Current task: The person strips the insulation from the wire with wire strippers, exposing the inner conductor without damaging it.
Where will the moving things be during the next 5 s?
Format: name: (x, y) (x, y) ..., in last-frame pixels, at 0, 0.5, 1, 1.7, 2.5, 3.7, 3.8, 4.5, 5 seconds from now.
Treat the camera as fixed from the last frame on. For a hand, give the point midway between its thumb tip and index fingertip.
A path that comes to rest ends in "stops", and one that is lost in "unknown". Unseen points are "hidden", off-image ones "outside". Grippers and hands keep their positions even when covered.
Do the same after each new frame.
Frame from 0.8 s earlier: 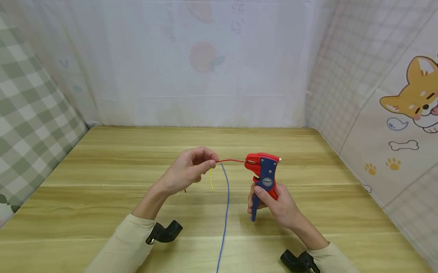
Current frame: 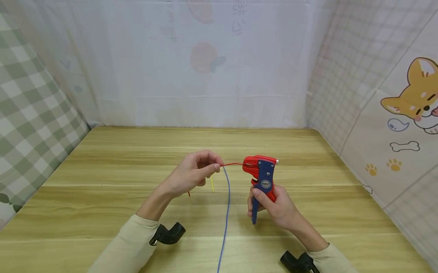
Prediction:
red wire: (224, 165) (225, 166) (226, 166) (226, 166) (226, 167) (200, 174) (200, 174) (198, 175) (198, 180)
left hand: (225, 168) (226, 169) (227, 170) (227, 170) (228, 172) (216, 166) (215, 166) (206, 168) (204, 174)

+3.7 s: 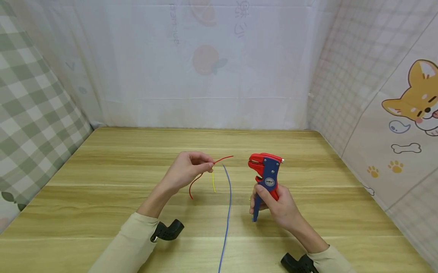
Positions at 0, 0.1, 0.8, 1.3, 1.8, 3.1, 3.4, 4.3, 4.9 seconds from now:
red wire: (202, 174) (202, 174) (199, 175) (199, 181) (197, 183) stops
red and blue wire stripper: (268, 180) (268, 180) (266, 182) (266, 181) (266, 182) (284, 169) (283, 167) (286, 181) (279, 185)
left hand: (218, 166) (216, 166) (207, 168) (205, 175) (203, 177) (202, 178) (201, 178) (196, 171) (193, 167)
right hand: (260, 191) (260, 191) (258, 192) (259, 192) (259, 192) (283, 168) (282, 166) (286, 179) (282, 188)

